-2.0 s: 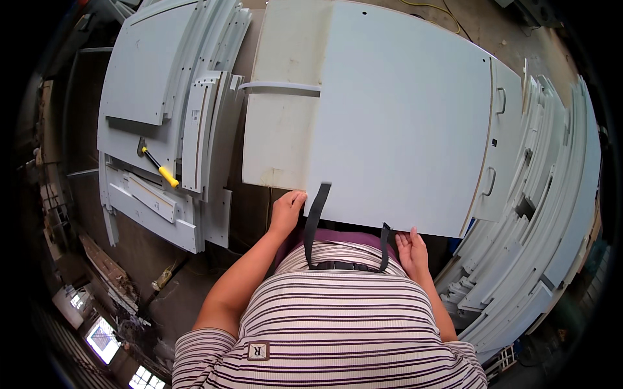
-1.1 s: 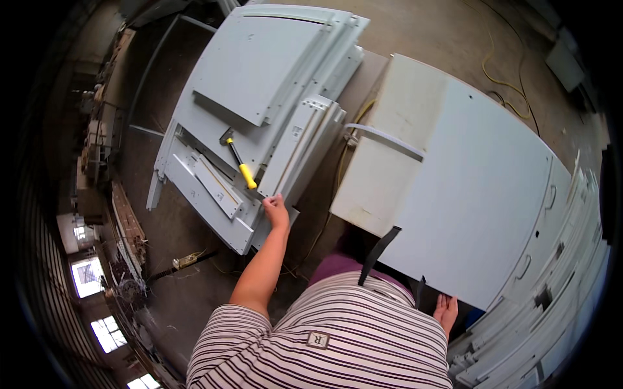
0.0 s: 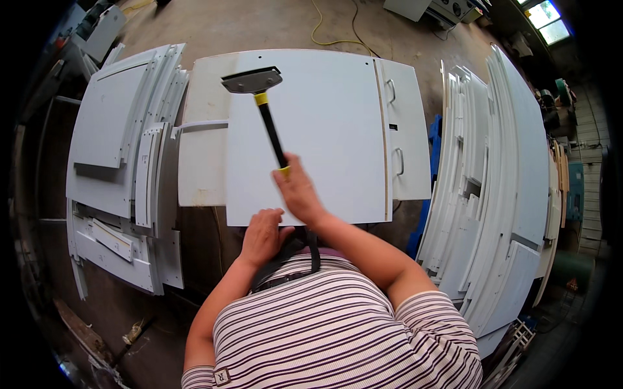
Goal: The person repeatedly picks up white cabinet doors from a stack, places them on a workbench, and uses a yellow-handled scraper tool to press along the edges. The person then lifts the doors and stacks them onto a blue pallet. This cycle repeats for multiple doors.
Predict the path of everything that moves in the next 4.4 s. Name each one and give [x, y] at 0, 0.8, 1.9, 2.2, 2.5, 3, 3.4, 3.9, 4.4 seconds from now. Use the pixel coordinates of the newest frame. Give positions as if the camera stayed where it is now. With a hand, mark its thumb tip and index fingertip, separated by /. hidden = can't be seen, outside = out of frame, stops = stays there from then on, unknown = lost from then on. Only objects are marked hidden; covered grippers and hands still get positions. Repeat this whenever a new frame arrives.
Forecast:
white grooved cabinet panel: [309, 134] [309, 134] [309, 134] [309, 134] [309, 134] [309, 134] [309, 134] [300, 142] [260, 172]
yellow-handled scraper: [274, 138] [414, 217] [408, 220] [388, 221] [357, 220] [301, 221] [264, 194] [387, 189] [380, 172]
left hand: [289, 228]/[283, 213] [282, 263]/[286, 261] [285, 276]/[288, 276] [281, 282]/[283, 281] [265, 297]/[271, 296] [257, 315]/[265, 314] [272, 271]/[280, 270] [286, 220]/[289, 219] [206, 254]/[213, 246]
right hand: [278, 172]/[287, 156] [423, 228]/[424, 223] [416, 222]/[406, 213] [398, 221]/[388, 213] [372, 219]/[361, 210] [315, 218]/[308, 211] [279, 200]/[278, 187] [392, 201]/[393, 197] [384, 182]/[383, 165]

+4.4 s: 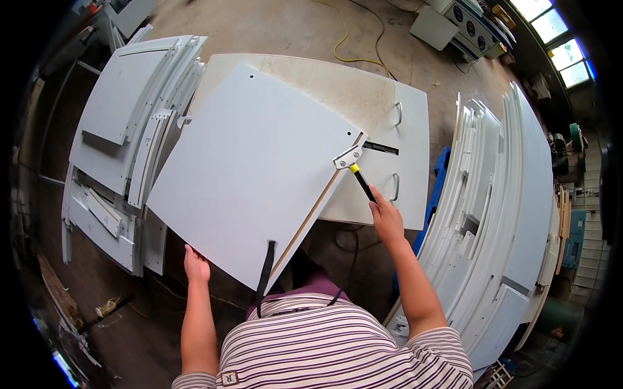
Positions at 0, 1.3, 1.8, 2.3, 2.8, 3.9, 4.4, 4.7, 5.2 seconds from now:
white grooved cabinet panel: [253, 175] [248, 168] [250, 174] [254, 164] [288, 147] [296, 124] stops
yellow-handled scraper: [368, 193] [311, 112] [259, 88] [257, 121] [310, 159] [125, 176] [113, 184] stops
white grooved cabinet panel with label: [122, 92] [122, 92] [122, 92] [122, 92] [122, 92] [122, 92] [122, 92] [118, 96] [105, 140]
left hand: [186, 245]/[195, 239] [237, 275]/[243, 275] [231, 272]/[238, 274] [230, 260]/[236, 262] [239, 231]/[238, 226] [148, 183]/[156, 186] [129, 159]/[131, 162] [133, 145]/[137, 147] [128, 224]/[135, 223]
right hand: [373, 204]/[374, 186] [320, 121]/[315, 109] [265, 94]/[262, 86] [261, 129]/[262, 114] [315, 170]/[317, 151] [181, 184]/[181, 170] [217, 182]/[210, 154] [217, 182]/[212, 152] [187, 79]/[189, 76]

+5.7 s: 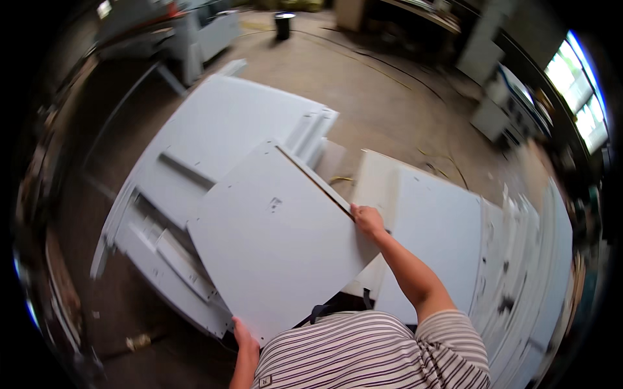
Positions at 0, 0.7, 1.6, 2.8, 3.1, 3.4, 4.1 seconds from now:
white grooved cabinet panel with label: [277, 238] [437, 260] stops
white plastic strap: [356, 218] [356, 218] [356, 218] [356, 218] [365, 222] [440, 202] [483, 254]
left hand: [233, 316]/[245, 310] [353, 278]/[356, 281] [355, 303]/[354, 303] [365, 298]/[361, 300] [349, 214]/[349, 216] [427, 230]/[425, 240] [462, 264]/[462, 253]
right hand: [353, 204]/[357, 217] [476, 293]/[469, 300] [440, 326]/[434, 327] [451, 329]/[444, 326] [447, 338]/[444, 338] [468, 316]/[473, 309] [508, 266]/[507, 262]

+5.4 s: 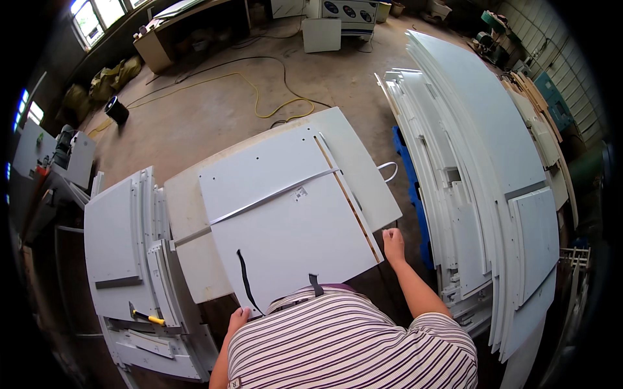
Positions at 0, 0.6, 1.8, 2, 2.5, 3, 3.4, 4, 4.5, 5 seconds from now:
white grooved cabinet panel with label: [284, 216] [284, 217] [283, 211] [271, 192] [268, 183] stops
white plastic strap: [275, 194] [269, 193] [271, 187] [259, 168] [259, 159] stops
white plastic strap: hidden [182, 243] [182, 243] [182, 243] [182, 243] [153, 221] [246, 205] [288, 191] [288, 191] [269, 195]
left hand: [247, 309]/[249, 313] [251, 305]/[258, 309] [238, 303]/[246, 308] [229, 282]/[235, 288] [193, 246]/[199, 247] [180, 218]/[189, 214] [193, 232]/[194, 238] [219, 218]/[217, 226] [214, 223]/[212, 232] [210, 234]/[205, 227]
right hand: [384, 232]/[388, 233] [372, 253]/[364, 253] [358, 254]/[350, 256] [345, 236]/[342, 235] [338, 241]/[335, 245] [296, 226]/[297, 220] [303, 166]/[305, 162] [351, 161]/[347, 162] [355, 163]/[350, 160] [357, 188]/[363, 186]

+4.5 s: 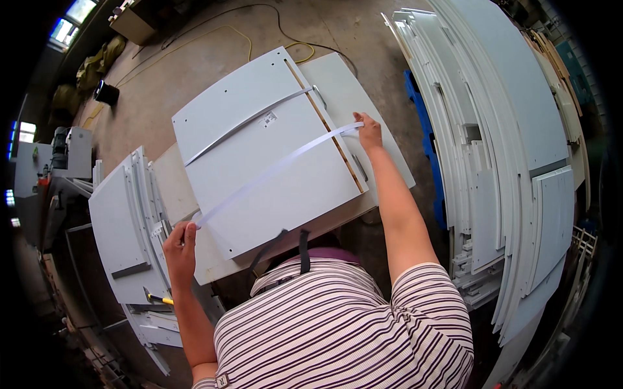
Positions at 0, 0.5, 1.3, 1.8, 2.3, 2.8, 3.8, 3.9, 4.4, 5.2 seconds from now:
white grooved cabinet panel with label: [263, 151] [263, 151] [269, 142] [271, 141] [269, 143] [264, 143] [316, 162] [318, 163] [309, 164] [458, 171]
white plastic strap: [249, 120] [249, 120] [255, 117] [257, 115] [253, 118] [245, 115] [305, 144] [301, 143] [292, 144] [466, 150]
white plastic strap: [277, 166] [254, 176] [270, 169] [271, 166] [269, 166] [266, 164] [340, 200] [333, 206] [335, 208] [472, 223]
left hand: [192, 224]/[194, 231] [194, 230]/[189, 221] [231, 246]/[235, 245] [230, 241]/[232, 241] [224, 239]/[227, 241] [212, 238]/[216, 251] [256, 225]/[258, 229] [252, 223]/[258, 226] [260, 231]/[264, 228] [415, 149]/[416, 150]
right hand: [361, 120]/[356, 116] [364, 152]/[371, 149] [344, 200]/[346, 202] [367, 178]/[371, 182] [363, 182]/[367, 186] [366, 169]/[376, 173] [406, 175]/[409, 180] [406, 177]/[408, 182] [399, 173]/[398, 180] [503, 257]/[492, 261]

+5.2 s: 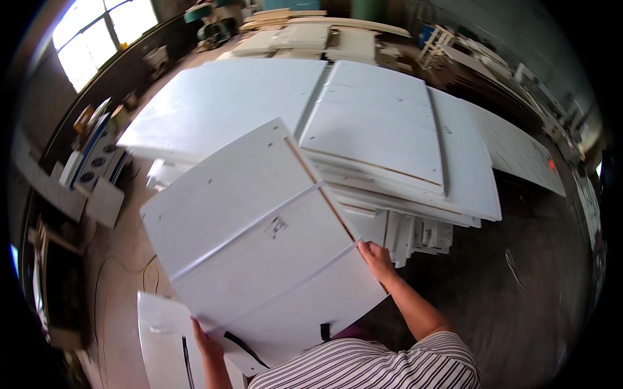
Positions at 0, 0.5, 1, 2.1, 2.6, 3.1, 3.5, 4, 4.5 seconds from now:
white grooved cabinet panel with label: [263, 248] [367, 119] [363, 109] hidden hidden hidden hidden hidden hidden
white plastic strap: [248, 229] [367, 88] [372, 82] hidden hidden hidden hidden hidden hidden
white plastic strap: [287, 289] [366, 130] [368, 112] hidden hidden hidden hidden hidden hidden
left hand: [193, 319]/[203, 309] [287, 121]/[284, 125] [310, 142]/[300, 126] outside outside outside outside outside outside
right hand: [358, 245]/[363, 254] [432, 155]/[436, 170] [419, 145]/[431, 139] [257, 379]/[248, 376] outside outside outside outside outside

